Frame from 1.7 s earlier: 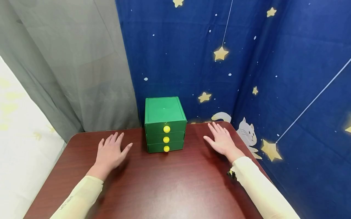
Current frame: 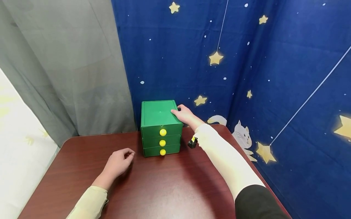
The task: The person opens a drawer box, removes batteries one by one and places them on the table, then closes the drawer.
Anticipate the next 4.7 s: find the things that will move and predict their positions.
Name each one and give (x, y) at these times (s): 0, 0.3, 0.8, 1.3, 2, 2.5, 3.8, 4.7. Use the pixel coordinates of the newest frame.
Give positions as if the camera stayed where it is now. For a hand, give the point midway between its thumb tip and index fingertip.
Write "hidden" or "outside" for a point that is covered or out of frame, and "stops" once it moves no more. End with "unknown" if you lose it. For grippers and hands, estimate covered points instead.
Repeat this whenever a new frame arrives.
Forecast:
green drawer with yellow knob: (162, 131) (162, 131) (162, 131) (162, 131) (162, 131) (165, 131) (166, 135) (166, 139)
left hand: (130, 155) (132, 155) (139, 153) (150, 141) (162, 134) (163, 133) (163, 138) (164, 144)

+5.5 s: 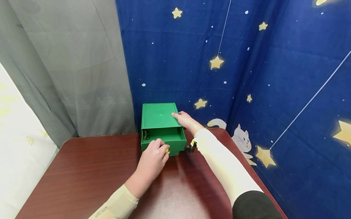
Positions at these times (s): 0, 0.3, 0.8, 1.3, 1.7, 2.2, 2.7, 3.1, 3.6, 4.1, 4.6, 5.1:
green drawer with yellow knob: (167, 145) (167, 146) (167, 147) (167, 149) (167, 151) (167, 152) (168, 154) (168, 154) (168, 155) (166, 158) stops
left hand: (166, 150) (166, 151) (165, 153) (166, 156) (166, 158) (166, 159) (167, 161) (166, 161) (167, 163) (164, 155) (160, 140) (153, 143)

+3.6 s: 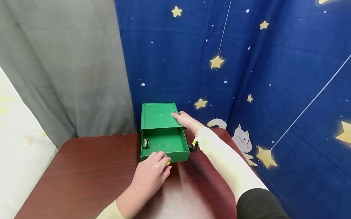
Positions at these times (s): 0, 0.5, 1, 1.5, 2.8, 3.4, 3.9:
black battery: (148, 144) hidden hidden hidden hidden hidden (160, 140)
left hand: (167, 164) (164, 156) (159, 141) (152, 144) (150, 144) (150, 145) (152, 143)

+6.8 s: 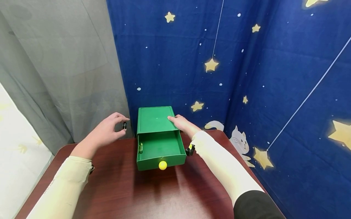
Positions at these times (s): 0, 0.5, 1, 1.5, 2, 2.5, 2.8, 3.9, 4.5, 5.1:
black battery: (124, 125) (123, 128) (123, 129) (123, 135) (122, 137) (122, 139) (122, 140) (122, 145) (122, 146) (121, 148)
left hand: (123, 125) (122, 128) (121, 128) (121, 134) (120, 137) (121, 138) (121, 140) (121, 145) (119, 147) (119, 149)

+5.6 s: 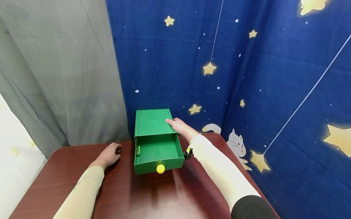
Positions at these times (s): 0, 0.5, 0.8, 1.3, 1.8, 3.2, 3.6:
left hand: (116, 151) (116, 151) (116, 151) (114, 134) (133, 134) (144, 152) (142, 151)

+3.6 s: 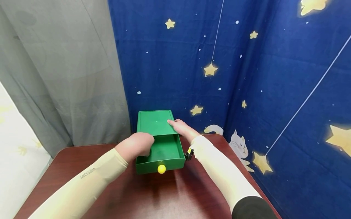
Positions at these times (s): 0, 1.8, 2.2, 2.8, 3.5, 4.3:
yellow-green battery: hidden hidden hidden hidden (154, 149) (149, 139)

